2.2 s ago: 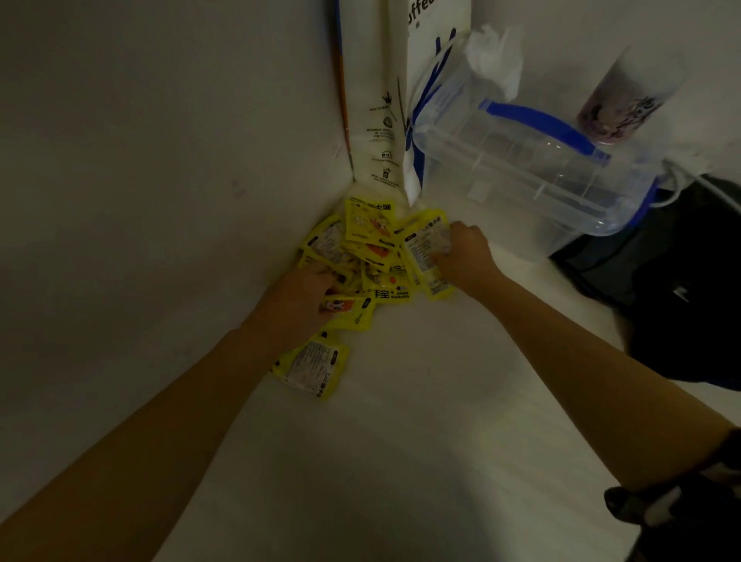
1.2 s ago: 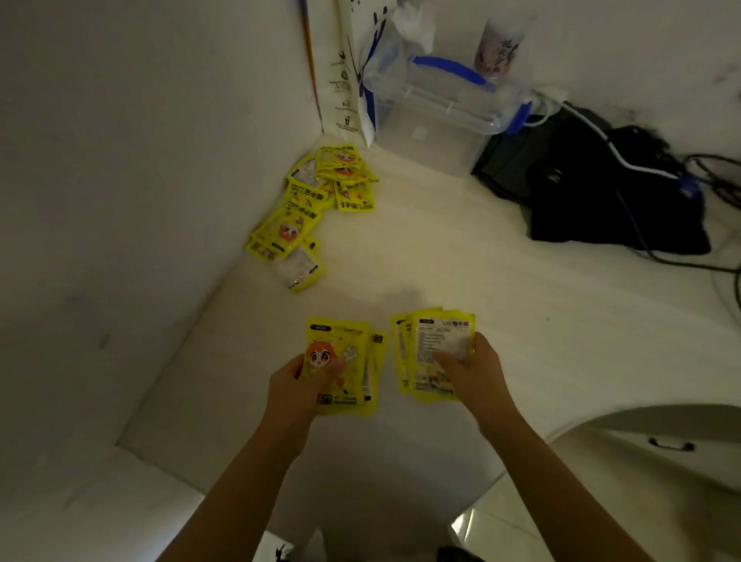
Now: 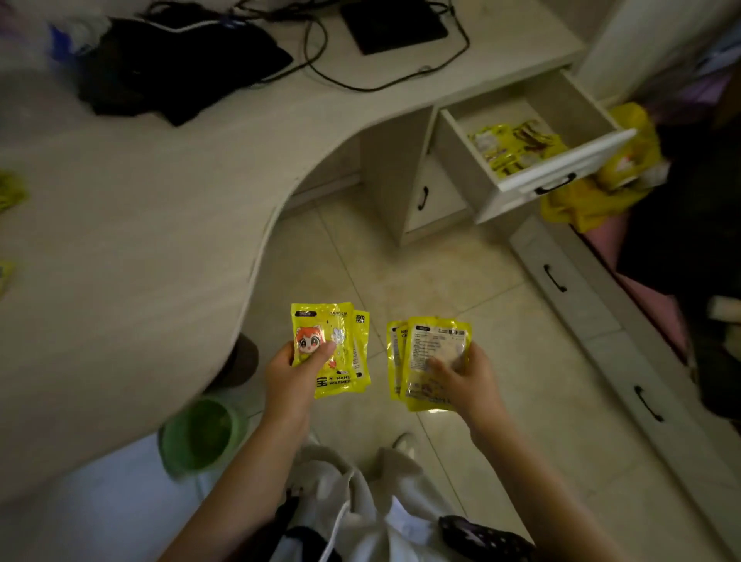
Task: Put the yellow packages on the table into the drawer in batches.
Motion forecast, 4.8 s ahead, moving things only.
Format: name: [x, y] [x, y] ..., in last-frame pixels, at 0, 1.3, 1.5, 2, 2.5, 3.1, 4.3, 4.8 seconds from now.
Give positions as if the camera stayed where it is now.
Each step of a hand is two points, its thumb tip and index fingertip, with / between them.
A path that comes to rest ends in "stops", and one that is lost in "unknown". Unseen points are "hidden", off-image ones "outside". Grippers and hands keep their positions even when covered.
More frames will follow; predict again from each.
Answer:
bunch of yellow packets: [330, 348] [530, 165] [547, 156] [547, 130] [502, 131] [484, 136] stops
bunch of yellow packets: [431, 363] [600, 191] [615, 168] [597, 119] [542, 113] [518, 125] [515, 119] [515, 119]
left hand: [336, 343]/[327, 341] [536, 163]/[526, 162] [552, 154]/[543, 154] [552, 125]/[545, 131] [512, 116]/[496, 140] [486, 127]/[474, 146] [500, 157]/[488, 159] [446, 239]/[437, 240]
right hand: [426, 360]/[437, 351] [608, 185]/[612, 184] [625, 160]/[626, 158] [605, 109]/[605, 107] [545, 107]/[548, 106] [538, 118]/[531, 121] [521, 118]/[504, 121] [456, 192]/[440, 197]

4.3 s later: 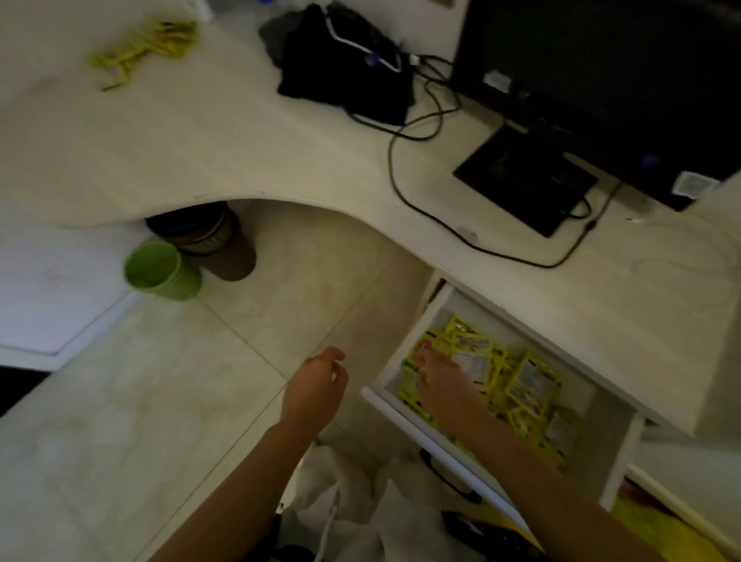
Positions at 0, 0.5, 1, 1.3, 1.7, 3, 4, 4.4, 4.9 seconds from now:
bunch of yellow packets: [112, 58] [112, 58] [112, 58] [112, 58] [112, 58] [118, 64] [112, 84] [106, 95] [116, 105]
bunch of yellow packets: [171, 35] [171, 35] [171, 35] [171, 35] [171, 35] [171, 23] [175, 40] [182, 43] [171, 50]
left hand: [341, 361]/[343, 350] [180, 337]/[190, 330] [115, 257]/[124, 254] [103, 202]/[109, 201] [87, 143]/[95, 141] [110, 46]/[109, 49] [104, 75]/[100, 71] [98, 90]/[94, 96] [108, 99]/[104, 105]
right hand: [420, 367]/[419, 350] [250, 326]/[255, 315] [171, 240]/[179, 234] [153, 178]/[160, 176] [137, 110]/[143, 108] [168, 22]/[176, 31] [164, 44]/[191, 41] [174, 46]/[193, 49] [169, 47]/[183, 50]

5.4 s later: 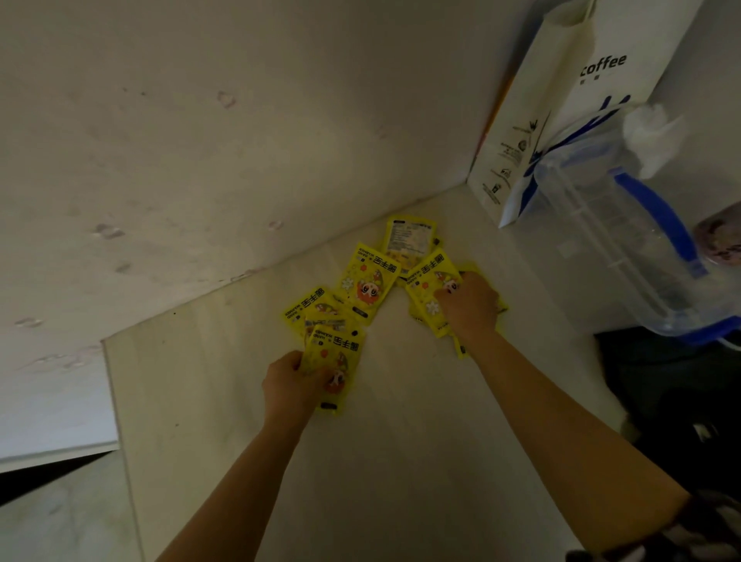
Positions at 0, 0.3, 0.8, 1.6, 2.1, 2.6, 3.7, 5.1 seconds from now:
bunch of yellow packets: [330, 359] [311, 353] [324, 321] [332, 366] [332, 526] outside hidden hidden
bunch of yellow packets: [437, 290] [439, 285] [487, 290] [449, 354] [473, 478] outside outside hidden
left hand: [330, 370]/[322, 371] [314, 358]/[297, 358] [323, 319]/[306, 314] [332, 365]/[313, 348] [326, 470]/[317, 455] outside/[297, 543] outside outside
right hand: [437, 288]/[455, 288] [440, 282]/[452, 283] [495, 287]/[496, 286] [463, 347]/[467, 340] [486, 465]/[494, 455] outside outside unknown

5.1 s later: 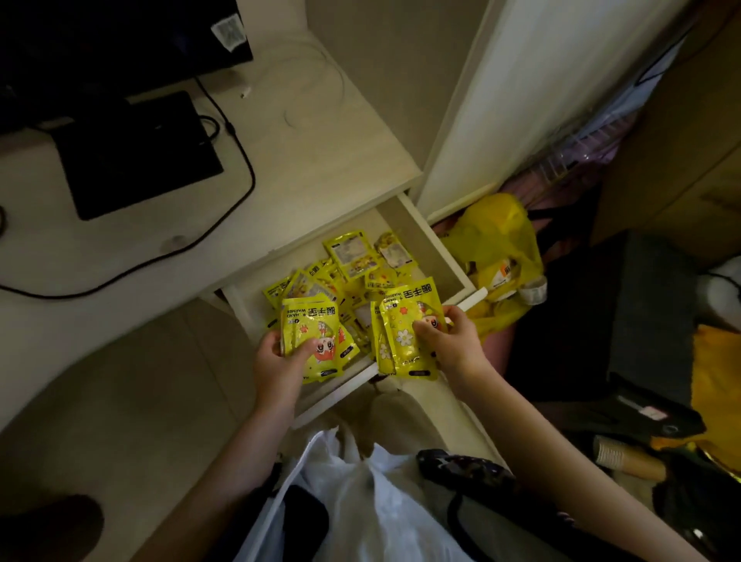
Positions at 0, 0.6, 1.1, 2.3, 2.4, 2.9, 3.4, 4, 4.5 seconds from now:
bunch of yellow packets: [315, 337] [323, 322] [335, 335] hidden hidden hidden hidden hidden hidden
bunch of yellow packets: [409, 329] [380, 283] [372, 303] [371, 289] [371, 289] [371, 289] hidden hidden hidden
left hand: [318, 341]/[302, 333] [330, 315]/[311, 323] [331, 335]/[319, 337] [257, 455]/[250, 449] [233, 501]/[227, 494] outside outside outside outside
right hand: [415, 321]/[427, 312] [381, 272]/[382, 265] [377, 294]/[381, 288] [285, 377]/[283, 378] [263, 415]/[258, 412] outside outside outside outside

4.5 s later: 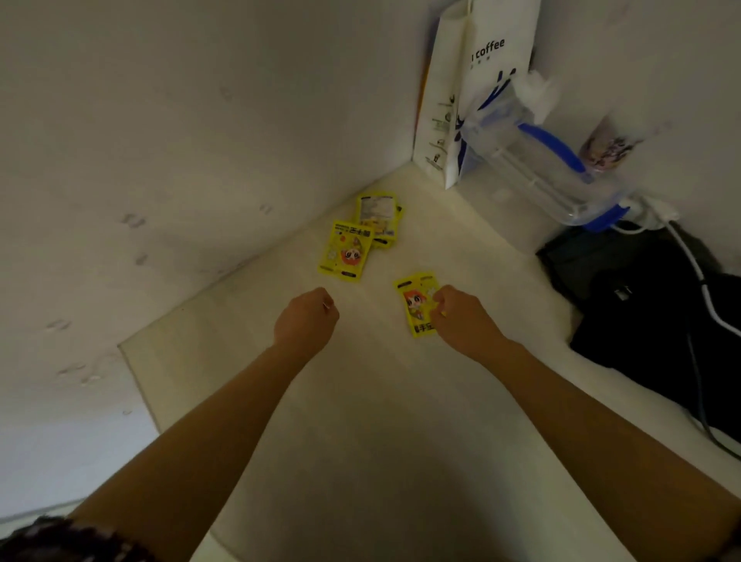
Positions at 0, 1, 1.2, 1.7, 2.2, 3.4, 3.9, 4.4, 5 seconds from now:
bunch of yellow packets: [346, 250] [349, 261] [344, 269] [343, 223] [356, 217] [377, 231] [417, 229] [419, 242] [419, 239]
bunch of yellow packets: [419, 304] [416, 298] [421, 296] [407, 205] [392, 214] [439, 232] [478, 257] [473, 253] [470, 255]
left hand: [329, 305]/[329, 304] [357, 270]/[330, 248] [356, 278]/[331, 264] [350, 227]/[342, 227] [358, 215]/[354, 214] [389, 235]/[387, 230] [429, 219]/[415, 224] [422, 216]/[404, 225] [424, 233]/[419, 227]
right hand: [434, 310]/[437, 301] [410, 304]/[434, 256] [412, 297]/[427, 279] [399, 202]/[412, 207] [385, 206]/[391, 215] [440, 232]/[442, 227] [479, 253]/[477, 248] stops

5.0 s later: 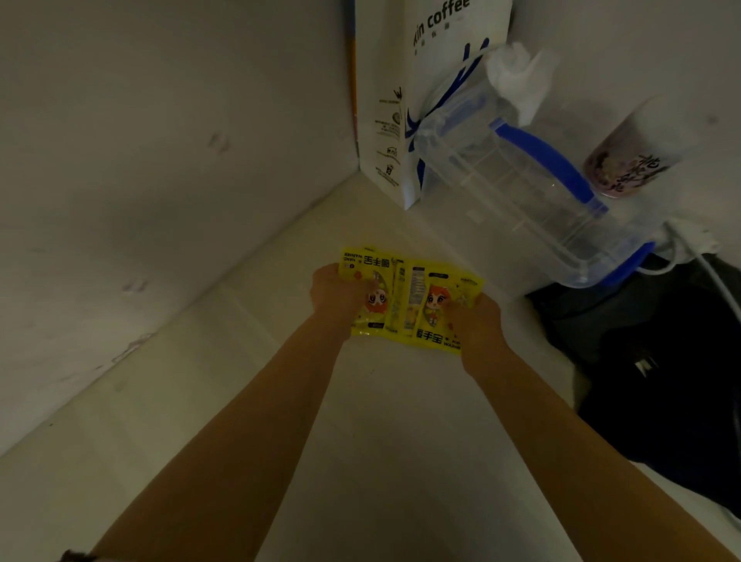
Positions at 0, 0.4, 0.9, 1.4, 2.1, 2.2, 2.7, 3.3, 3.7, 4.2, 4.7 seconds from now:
bunch of yellow packets: [369, 293] [332, 329] [294, 479] outside outside outside outside outside outside outside outside
bunch of yellow packets: [440, 306] [443, 330] [431, 467] outside outside outside outside hidden outside outside outside
left hand: [377, 284]/[369, 276] [336, 317]/[326, 305] [296, 470]/[290, 451] outside outside outside outside outside outside outside outside
right hand: [445, 299]/[446, 292] [452, 333]/[448, 316] [445, 466]/[440, 450] outside outside outside unknown

